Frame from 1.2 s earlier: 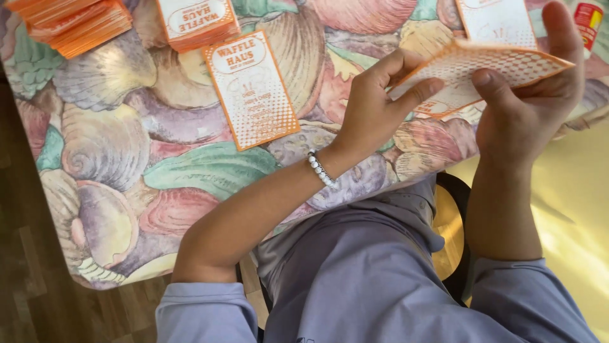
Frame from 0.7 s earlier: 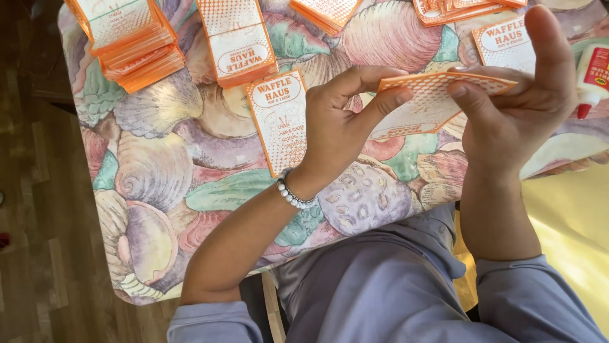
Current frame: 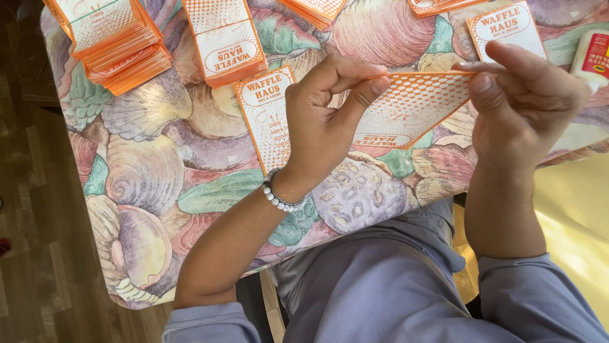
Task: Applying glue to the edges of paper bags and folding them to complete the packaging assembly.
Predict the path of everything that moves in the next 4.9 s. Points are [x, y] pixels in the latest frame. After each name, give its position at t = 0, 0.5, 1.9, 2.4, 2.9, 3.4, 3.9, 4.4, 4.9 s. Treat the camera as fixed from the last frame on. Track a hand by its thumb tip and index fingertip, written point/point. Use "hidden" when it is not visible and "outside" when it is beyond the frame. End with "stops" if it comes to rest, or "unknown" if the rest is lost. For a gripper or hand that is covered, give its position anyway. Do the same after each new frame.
orange and white Waffle Haus paper bag: [414, 107] [410, 106] [435, 105] [437, 112] [433, 128] [410, 134] [417, 130] [408, 135] [423, 124]
left hand: [384, 79]/[377, 78] [394, 94]/[391, 93] [376, 75]/[372, 71] [379, 77]/[375, 78] [368, 114]/[374, 102] [379, 175]/[386, 136] [378, 172]/[382, 138] [375, 175]/[383, 139] [396, 183]/[396, 133]
right hand: [476, 78]/[496, 46] [413, 85]/[428, 95] [517, 85]/[585, 34] [520, 83]/[597, 39] [452, 73]/[455, 60] [417, 127]/[386, 119] [463, 97]/[432, 92] [420, 125]/[384, 117] [466, 143]/[496, 100]

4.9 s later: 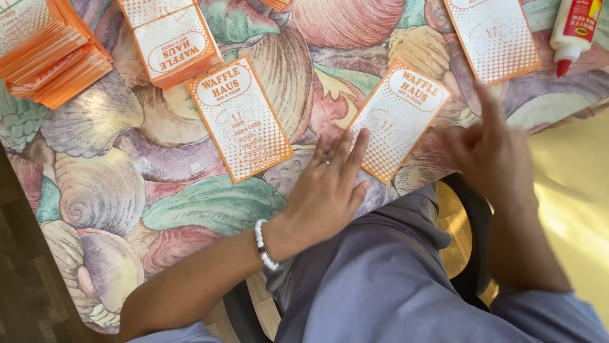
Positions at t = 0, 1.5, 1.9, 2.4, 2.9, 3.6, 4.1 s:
orange and white Waffle Haus paper bag: [396, 121] [512, 20] [516, 46] stops
Waffle Haus paper bag with flavor list: [240, 118] [248, 119] [247, 117] [345, 97] [372, 89] [373, 100] [372, 94]
white glue bottle with red cap: [577, 24] [577, 24] [577, 24] [577, 24] [577, 24] [571, 26] [563, 67]
left hand: [373, 184]/[368, 131] [266, 175]/[279, 159] [276, 158]/[280, 138] [347, 125]/[367, 98] [340, 133]/[359, 105] [357, 152]/[381, 129] [365, 160]/[393, 128]
right hand: [445, 132]/[474, 84] [560, 26]/[534, 30] [473, 114]/[473, 79] [379, 115]/[369, 121] [426, 102]/[427, 87] [562, 11]/[578, 30] [589, 87]/[574, 98]

